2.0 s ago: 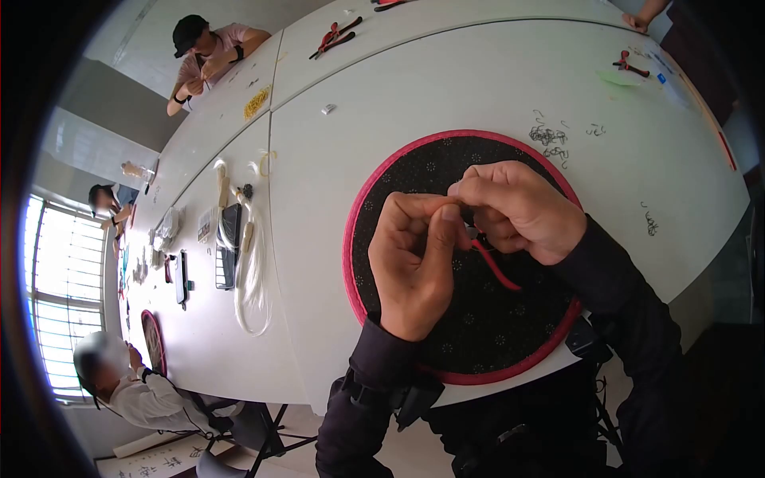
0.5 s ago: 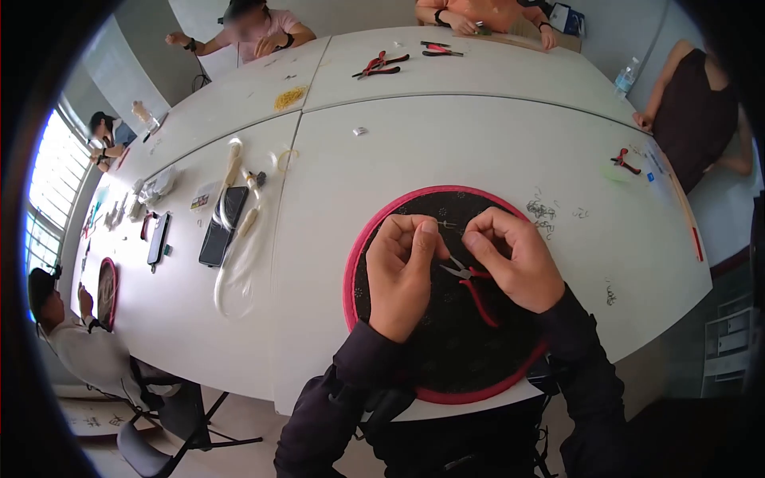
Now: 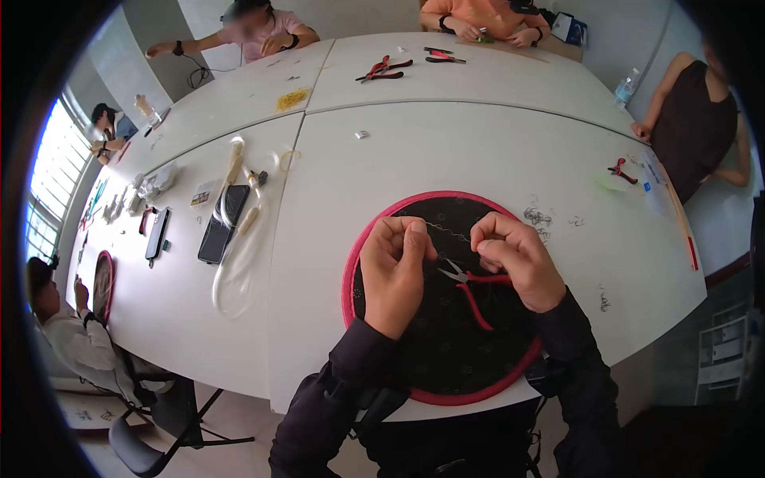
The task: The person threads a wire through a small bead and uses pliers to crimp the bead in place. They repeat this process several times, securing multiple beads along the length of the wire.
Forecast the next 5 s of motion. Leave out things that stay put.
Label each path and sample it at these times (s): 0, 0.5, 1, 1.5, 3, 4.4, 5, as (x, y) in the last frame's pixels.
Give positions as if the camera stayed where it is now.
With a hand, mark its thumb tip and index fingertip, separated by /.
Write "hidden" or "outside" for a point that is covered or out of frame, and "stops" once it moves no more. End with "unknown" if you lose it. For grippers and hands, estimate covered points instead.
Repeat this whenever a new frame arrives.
thin wire: (449, 232) (459, 221) (470, 208) (455, 231) (461, 226) (462, 235) (458, 235)
left hand: (417, 222)/(421, 229) (429, 223)/(431, 229) (430, 224)/(437, 224) (429, 223)/(433, 226) (445, 232)/(444, 231) (453, 241)/(451, 242) (452, 243)/(449, 242)
right hand: (480, 242)/(477, 248) (489, 217)/(484, 229) (495, 219)/(485, 227) (480, 234)/(476, 246) (485, 225)/(477, 231) (480, 227)/(472, 239) (468, 235)/(465, 244)

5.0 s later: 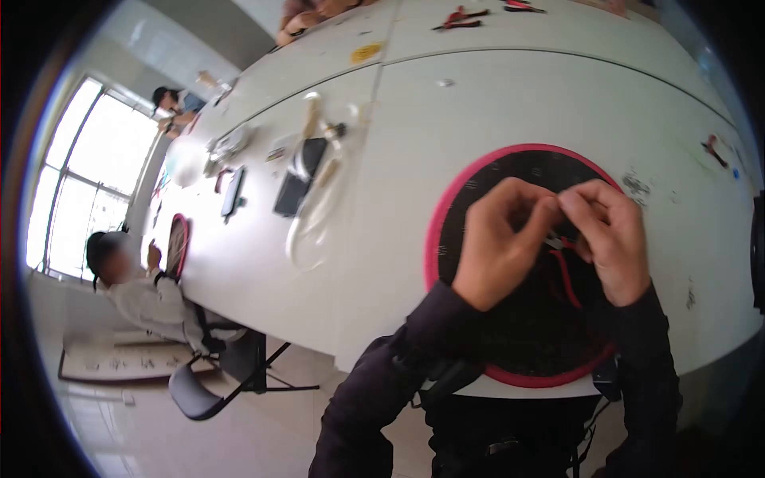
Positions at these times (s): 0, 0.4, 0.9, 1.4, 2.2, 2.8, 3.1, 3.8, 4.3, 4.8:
left hand: (550, 203)/(546, 201) (549, 222)/(544, 219) (552, 209)/(556, 208) (543, 196)/(542, 197) (552, 213)/(552, 212) (552, 211)/(554, 213) (547, 208)/(549, 209) (551, 203)/(551, 206) (552, 206)/(552, 207) (550, 205)/(554, 213)
right hand: (568, 195)/(564, 206) (572, 206)/(578, 220) (568, 193)/(565, 226) (566, 205)/(559, 230) (566, 201)/(558, 203) (565, 200)/(553, 195) (571, 203)/(564, 206) (578, 189)/(572, 204) (570, 202)/(564, 211) (577, 194)/(569, 205)

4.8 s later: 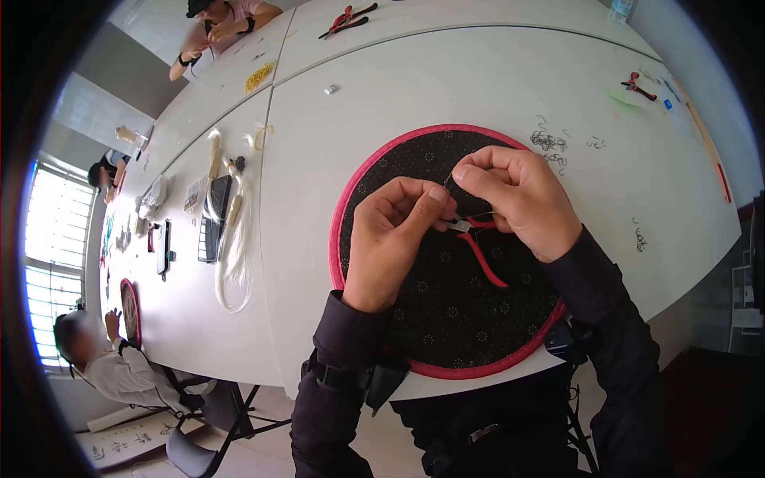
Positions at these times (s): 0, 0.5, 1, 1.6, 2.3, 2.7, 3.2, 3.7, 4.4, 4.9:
thin wire: (448, 179) (454, 184) (462, 157) (513, 138) (487, 153) (439, 162) (456, 189) (444, 227) (432, 191) (436, 202)
left hand: (434, 190)/(444, 197) (444, 202)/(444, 183) (458, 123)/(451, 128) (532, 121)/(520, 120) (485, 156)/(478, 153) (412, 148)/(414, 157) (444, 207)/(454, 182) (381, 183)/(417, 201) (305, 204)/(330, 211) (428, 202)/(429, 204)
right hand: (461, 170)/(458, 183) (464, 175)/(463, 184) (469, 184)/(468, 193) (484, 188)/(492, 188) (501, 155)/(489, 135) (475, 173)/(472, 182) (468, 192)/(466, 197) (457, 223)/(455, 224) (475, 189)/(471, 196) (463, 209)/(459, 221)

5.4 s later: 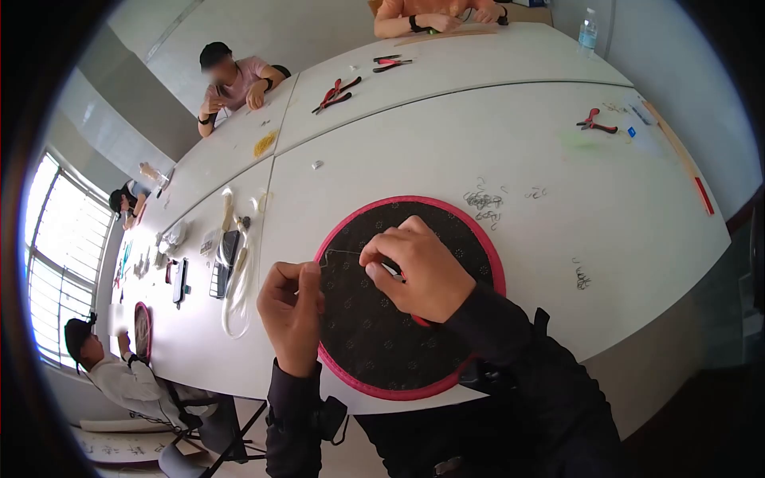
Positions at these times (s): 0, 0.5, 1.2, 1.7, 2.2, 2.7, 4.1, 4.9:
thin wire: (339, 252) (336, 272) (359, 259) (372, 250) (396, 230) (406, 218) (499, 224) (501, 209)
left hand: (313, 265)/(314, 279) (326, 269)/(322, 281) (340, 261)/(338, 275) (361, 242)/(357, 255) (388, 226)/(383, 241) (401, 212)/(401, 220) (483, 222)/(476, 217) (493, 217)/(482, 216)
right hand: (372, 267)/(373, 258) (347, 293)/(354, 277) (362, 265)/(361, 264) (388, 259)/(382, 260) (397, 242)/(394, 231) (410, 219)/(401, 229) (559, 139)/(558, 150) (534, 146)/(529, 155)

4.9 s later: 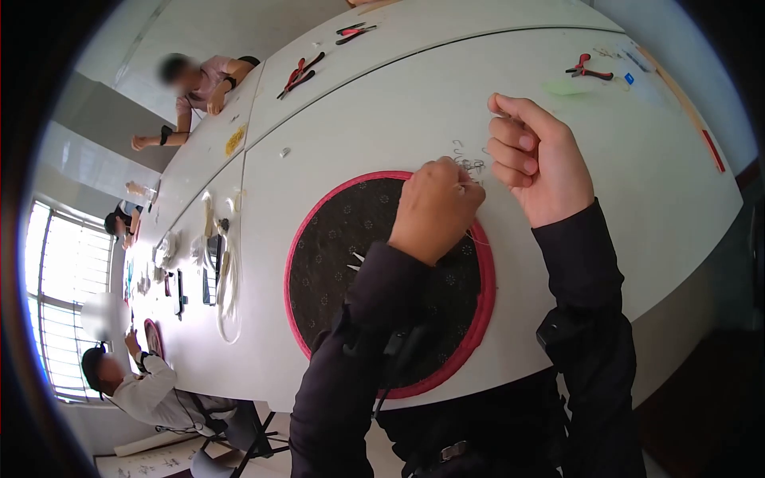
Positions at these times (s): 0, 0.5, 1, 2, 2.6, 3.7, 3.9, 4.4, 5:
thin wire: (476, 179) (351, 217) (340, 232) (339, 240) (347, 222) (341, 233) stops
left hand: (469, 187)/(459, 186) (342, 230)/(339, 218) (340, 241)/(346, 230) (334, 243)/(343, 237) (330, 239)/(328, 216) (338, 244)/(346, 226) (338, 242)/(346, 228) (335, 238)/(342, 236) (330, 237)/(341, 231)
right hand: (504, 97)/(499, 109) (361, 189)/(369, 211) (336, 217)/(340, 231) (333, 228)/(344, 232) (352, 208)/(366, 216) (336, 217)/(343, 221) (338, 222)/(341, 224) (340, 227)/(350, 237) (344, 227)/(353, 236)

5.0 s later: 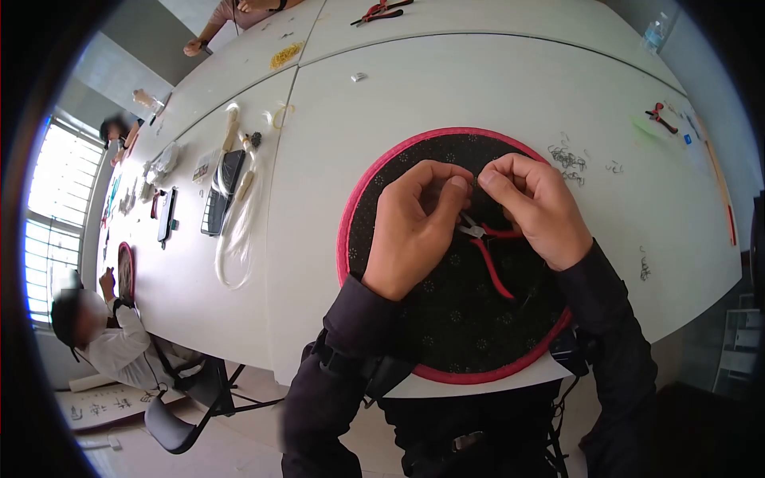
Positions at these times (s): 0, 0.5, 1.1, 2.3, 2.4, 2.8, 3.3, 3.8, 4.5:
thin wire: (475, 180) (472, 181) (477, 183) (447, 133) (453, 131) (484, 134) (473, 187) (434, 209) (509, 193)
left hand: (462, 181)/(467, 179) (463, 184)/(461, 185) (471, 188)/(469, 185) (333, 141)/(341, 143) (339, 139)/(347, 143) (364, 140)/(377, 145) (451, 174)/(469, 177) (378, 143)/(397, 149) (504, 236)/(500, 240)

